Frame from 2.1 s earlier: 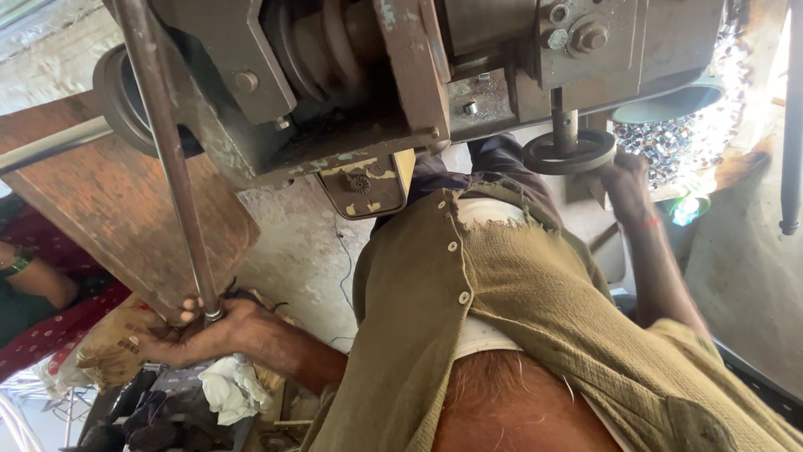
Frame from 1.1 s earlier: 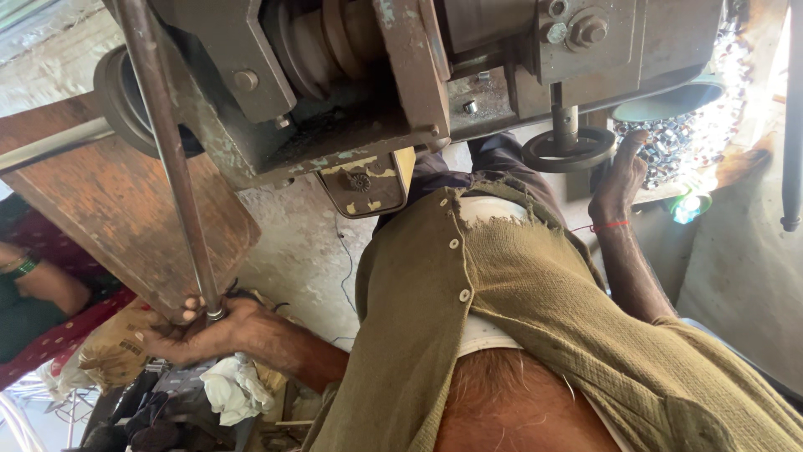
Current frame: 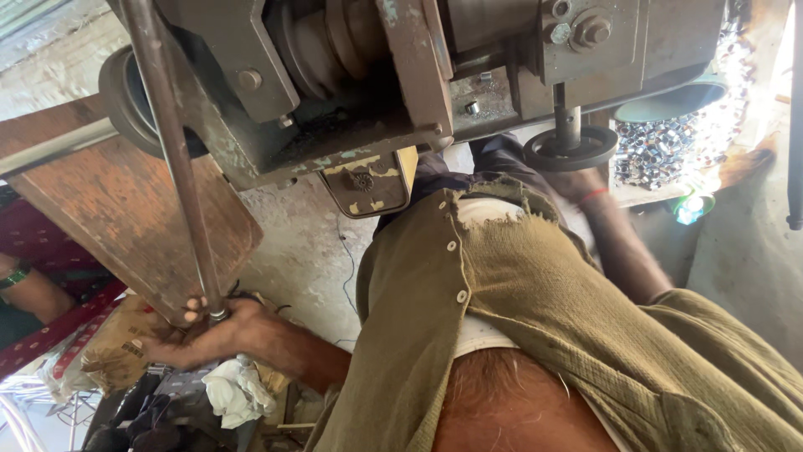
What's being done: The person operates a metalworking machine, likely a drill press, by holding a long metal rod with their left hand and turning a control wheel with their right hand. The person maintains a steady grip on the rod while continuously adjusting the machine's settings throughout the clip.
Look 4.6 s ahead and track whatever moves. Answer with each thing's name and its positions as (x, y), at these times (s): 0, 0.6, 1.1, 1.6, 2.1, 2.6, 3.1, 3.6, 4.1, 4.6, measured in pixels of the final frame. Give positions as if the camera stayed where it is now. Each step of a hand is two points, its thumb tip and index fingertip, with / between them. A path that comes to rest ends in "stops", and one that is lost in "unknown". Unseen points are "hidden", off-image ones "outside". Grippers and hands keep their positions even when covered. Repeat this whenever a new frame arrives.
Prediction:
right hand: (533, 158)/(537, 153) (605, 149)/(575, 174) (655, 133)/(610, 173) (520, 173)/(527, 166) (536, 164)/(539, 160) (596, 168)/(584, 159) (647, 130)/(597, 136) (655, 125)/(606, 164) (603, 154)/(595, 151) (558, 154)/(558, 144)

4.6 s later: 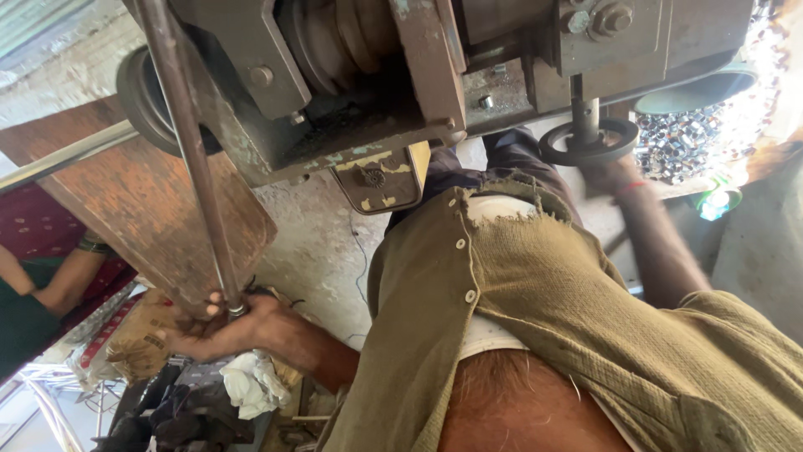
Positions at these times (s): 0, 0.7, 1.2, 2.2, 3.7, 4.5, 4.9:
right hand: (572, 148)/(572, 137) (627, 138)/(596, 142) (679, 120)/(613, 145) (587, 148)/(578, 143) (633, 139)/(614, 177) (587, 148)/(577, 143) (606, 145)/(599, 138)

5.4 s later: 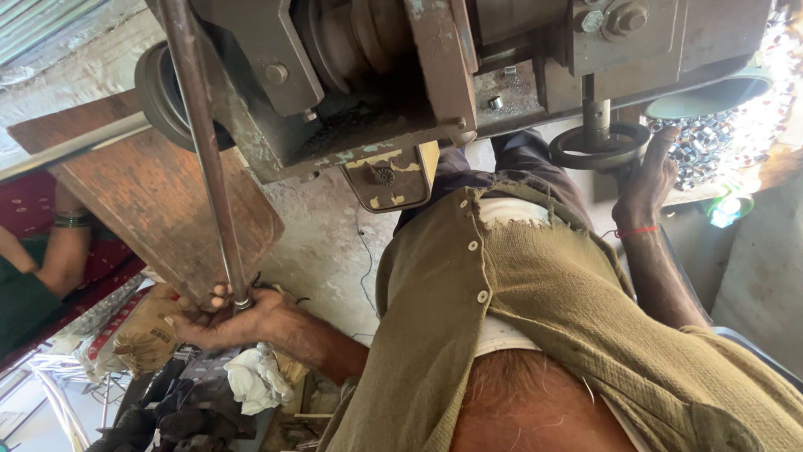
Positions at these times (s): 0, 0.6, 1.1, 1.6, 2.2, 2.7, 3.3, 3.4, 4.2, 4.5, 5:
left hand: (174, 322)/(186, 301) (175, 320)/(188, 302) (173, 322)/(181, 301) (167, 324)/(188, 303) (178, 326)/(190, 304) (179, 325)/(203, 312) (174, 326)/(188, 304) (172, 328)/(191, 307) (170, 329)/(188, 306) (173, 327)/(197, 307) (173, 327)/(196, 307)
right hand: (678, 136)/(620, 133) (614, 151)/(601, 172) (573, 180)/(564, 177) (556, 175)/(548, 171) (665, 139)/(618, 138) (690, 130)/(638, 166) (623, 147)/(613, 146) (622, 177)/(604, 178) (588, 154)/(592, 149) (662, 139)/(620, 141) (688, 125)/(640, 168)

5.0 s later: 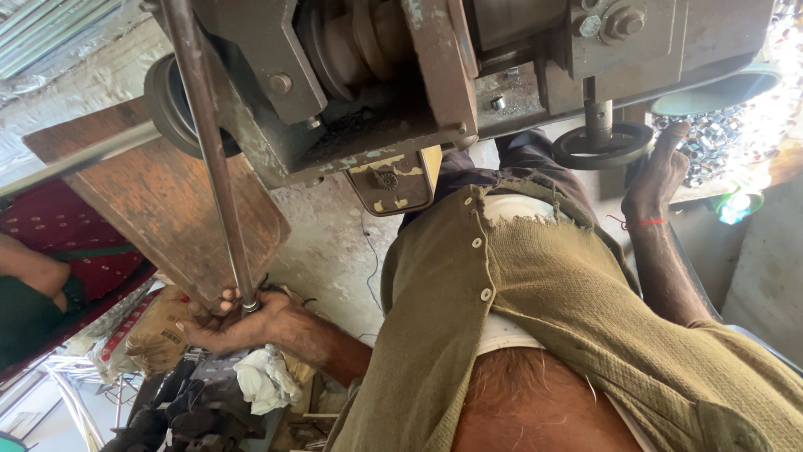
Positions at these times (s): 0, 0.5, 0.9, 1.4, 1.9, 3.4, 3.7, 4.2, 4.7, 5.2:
right hand: (691, 125)/(643, 168) (595, 145)/(598, 144) (593, 157)/(585, 150) (612, 152)/(609, 139) (684, 133)/(622, 148) (550, 168)/(557, 167) (617, 146)/(613, 146) (690, 134)/(631, 138) (656, 146)/(617, 159) (608, 181)/(589, 182)

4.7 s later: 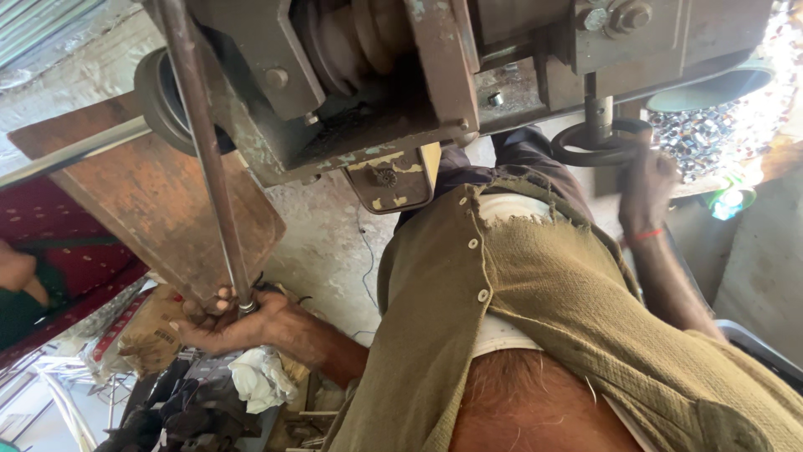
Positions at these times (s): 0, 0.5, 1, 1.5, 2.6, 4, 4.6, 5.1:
right hand: (650, 142)/(611, 155) (602, 177)/(584, 178) (549, 173)/(546, 170) (624, 141)/(599, 173) (608, 144)/(605, 145) (681, 122)/(623, 131) (651, 133)/(612, 154) (581, 178)/(571, 178)

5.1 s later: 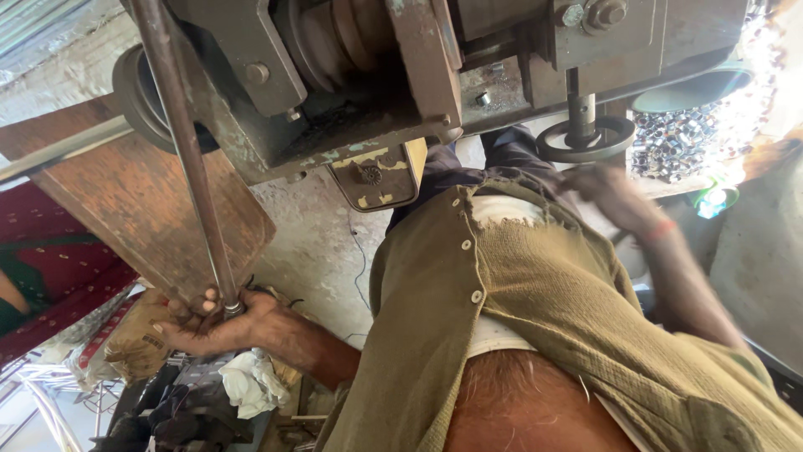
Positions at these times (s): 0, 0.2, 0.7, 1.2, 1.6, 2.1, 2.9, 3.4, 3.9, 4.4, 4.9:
left hand: (156, 330)/(168, 306) (174, 331)/(193, 300) (155, 328)/(176, 309) (158, 325)/(176, 303) (161, 326)/(176, 309) (159, 325)/(176, 304) (155, 326)/(178, 306) (157, 325)/(179, 304) (161, 329)/(180, 305) (153, 328)/(178, 308) (152, 335)/(173, 306)
right hand: (573, 176)/(563, 176) (571, 146)/(575, 141) (604, 140)/(605, 132) (675, 123)/(613, 125) (680, 120)/(628, 159) (613, 145)/(607, 138) (604, 151)/(601, 137) (667, 125)/(610, 128) (673, 122)/(621, 163) (611, 160)/(598, 158) (547, 165)/(542, 148)

